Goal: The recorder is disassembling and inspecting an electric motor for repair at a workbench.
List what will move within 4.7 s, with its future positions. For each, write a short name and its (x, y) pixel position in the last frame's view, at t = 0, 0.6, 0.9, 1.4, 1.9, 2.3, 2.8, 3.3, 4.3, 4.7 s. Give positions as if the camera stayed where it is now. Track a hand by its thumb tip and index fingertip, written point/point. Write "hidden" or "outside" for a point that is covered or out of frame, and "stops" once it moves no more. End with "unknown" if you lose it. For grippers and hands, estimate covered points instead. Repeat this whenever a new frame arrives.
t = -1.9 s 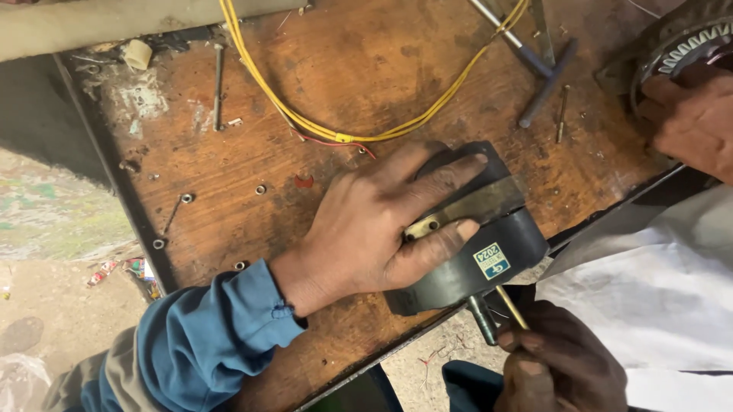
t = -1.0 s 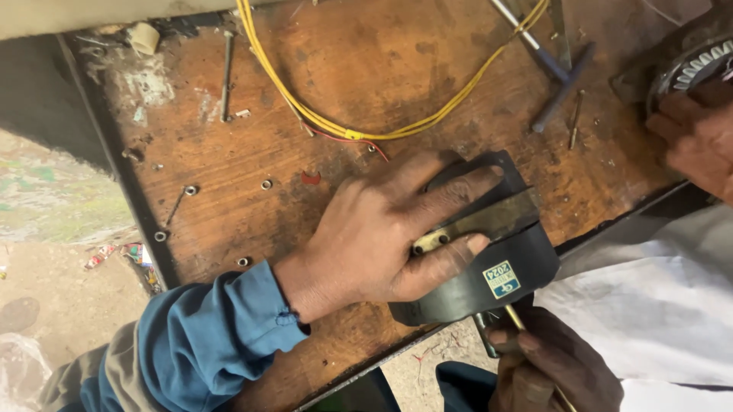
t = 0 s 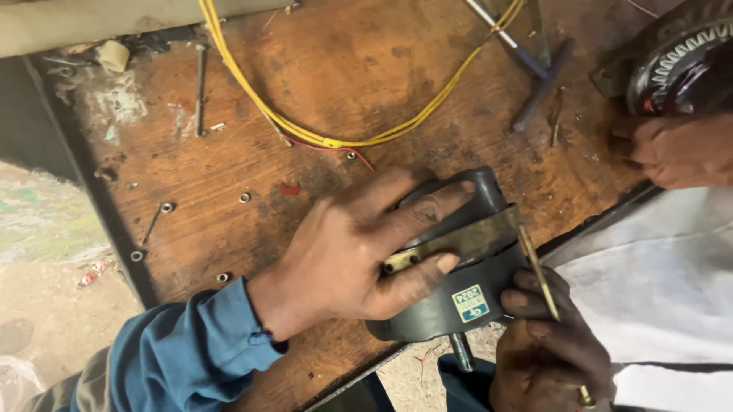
electric motor body with copper windings: (449, 240) (452, 244) (451, 246) (448, 229) (459, 226) (452, 228) (438, 217) (431, 210) (435, 211) (434, 220)
black motor end cover with sticker: (456, 300) (458, 302) (461, 304) (486, 274) (511, 256) (516, 248) (505, 251) (498, 260) (484, 278) (473, 291)
long brass bolt: (549, 300) (563, 253) (566, 246) (567, 258) (562, 274) (564, 262) (553, 277) (498, 322) (557, 357) (626, 340)
left hand: (447, 254)/(459, 189) (442, 262)/(446, 179) (450, 265)/(454, 181) (467, 286)/(444, 169) (471, 293)/(458, 165) (448, 339)/(440, 169) (439, 306)/(415, 168) (442, 299)/(411, 166) (429, 281)/(399, 164) (425, 283)/(396, 174)
right hand: (564, 376)/(545, 319) (582, 328)/(553, 280) (577, 308)/(554, 269) (522, 295)/(524, 240) (464, 321)/(513, 282) (478, 300)/(522, 264) (475, 319)/(512, 289) (450, 353)/(470, 351) (563, 381)/(552, 366) (671, 380)/(604, 324)

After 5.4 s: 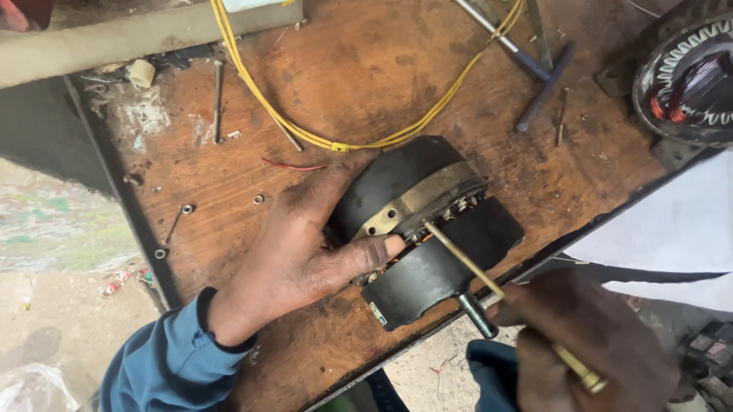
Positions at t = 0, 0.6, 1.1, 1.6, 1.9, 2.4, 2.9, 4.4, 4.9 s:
electric motor body with copper windings: (407, 198) (416, 204) (405, 208) (397, 235) (343, 194) (333, 236) (315, 279) (310, 203) (309, 200)
black motor end cover with sticker: (441, 263) (445, 269) (436, 269) (437, 293) (395, 253) (350, 215) (366, 194) (476, 201) (467, 210)
long brass bolt: (510, 302) (517, 296) (503, 246) (493, 212) (458, 186) (429, 158) (451, 114) (547, 178) (496, 219)
left hand: (398, 247)/(378, 156) (413, 255)/(383, 159) (396, 260)/(367, 162) (376, 301)/(336, 194) (331, 238)/(281, 164) (213, 200)/(252, 147) (242, 172)/(264, 104) (288, 208)/(246, 124) (282, 209)/(248, 140)
right hand: (534, 316)/(518, 279) (533, 327)/(516, 285) (641, 304)/(609, 278) (521, 248)/(498, 217) (492, 221)/(472, 190) (439, 183)/(422, 161) (461, 144)/(445, 115) (566, 190)/(562, 162) (580, 230)/(520, 222)

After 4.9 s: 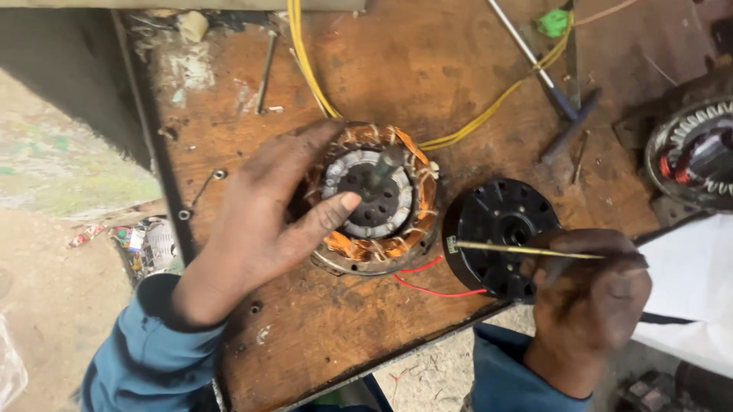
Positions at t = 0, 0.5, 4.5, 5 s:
electric motor body with copper windings: (371, 197) (365, 199) (362, 295) (373, 295)
long brass bolt: (544, 252) (497, 242) hidden hidden
left hand: (356, 200)/(333, 126) (339, 189)/(317, 117) (327, 295)/(331, 267) (358, 307)/(355, 229)
right hand: (635, 277)/(563, 258) (537, 241)/(506, 239) unknown

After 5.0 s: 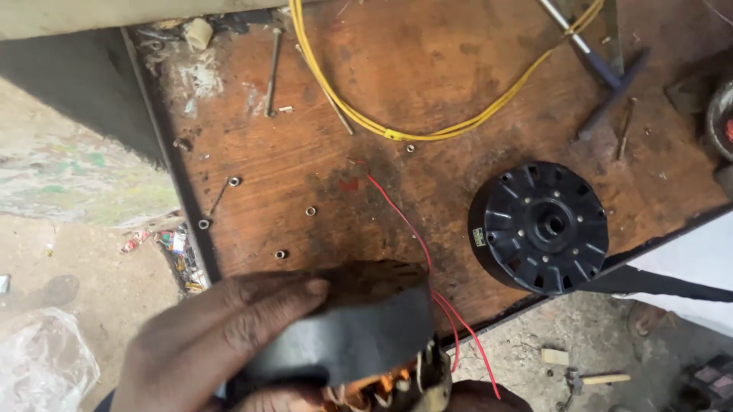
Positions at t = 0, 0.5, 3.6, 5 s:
electric motor body with copper windings: (349, 343) (345, 351) (409, 319) (376, 312)
long brass bolt: hidden (436, 373) (488, 373) (434, 341)
left hand: (310, 388)/(308, 289) (340, 358)/(315, 265) (350, 314)/(315, 228) (362, 262)/(315, 188)

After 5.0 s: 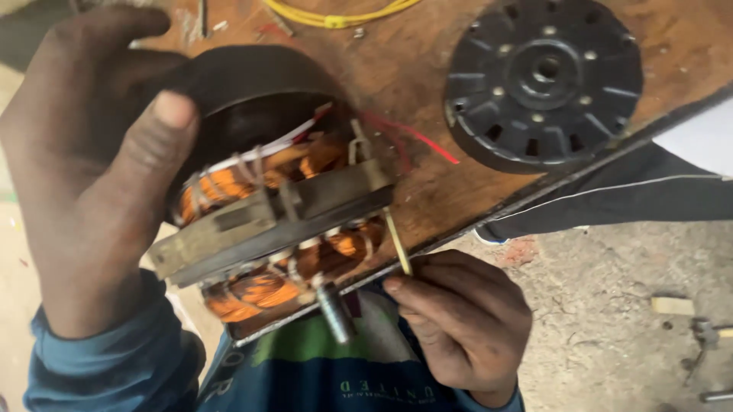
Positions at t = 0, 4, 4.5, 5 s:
electric motor body with copper windings: (275, 189) hidden (369, 201) (308, 201)
long brass bolt: (393, 235) hidden hidden (463, 225)

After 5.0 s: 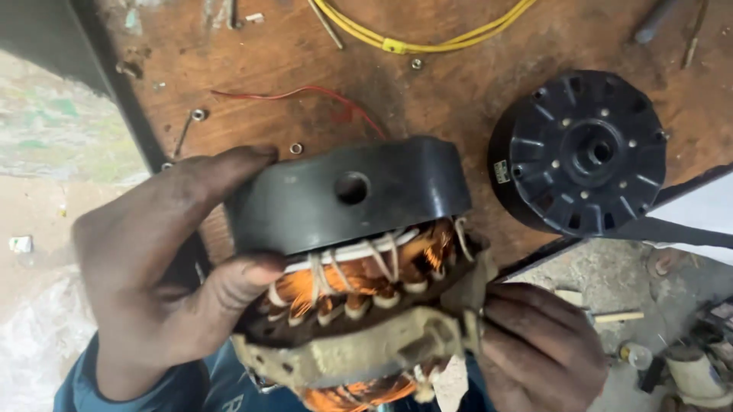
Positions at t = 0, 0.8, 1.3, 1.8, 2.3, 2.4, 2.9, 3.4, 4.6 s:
electric motor body with copper windings: (357, 275) (367, 277) (400, 285) (361, 315) (399, 302) (400, 299) (392, 293) (403, 299) (340, 328)
long brass bolt: (475, 292) (464, 199) (463, 207) (461, 215) hidden hidden hidden hidden (442, 243)
left hand: (292, 269)/(254, 160) (265, 279)/(235, 183) (214, 315)/(190, 230) (232, 342)/(195, 231) (303, 362)/(286, 229) (301, 367)/(283, 227) (314, 384)/(339, 231) (345, 327)/(330, 242) (309, 320)/(276, 198)
right hand: (470, 343)/(470, 324) (466, 346)/(474, 327) (481, 342)/(482, 319) (452, 358)/(466, 332) (483, 342)/(490, 313) (496, 340)/(503, 308) (498, 311)/(504, 295) (495, 329)/(506, 300) (500, 324)/(464, 218)

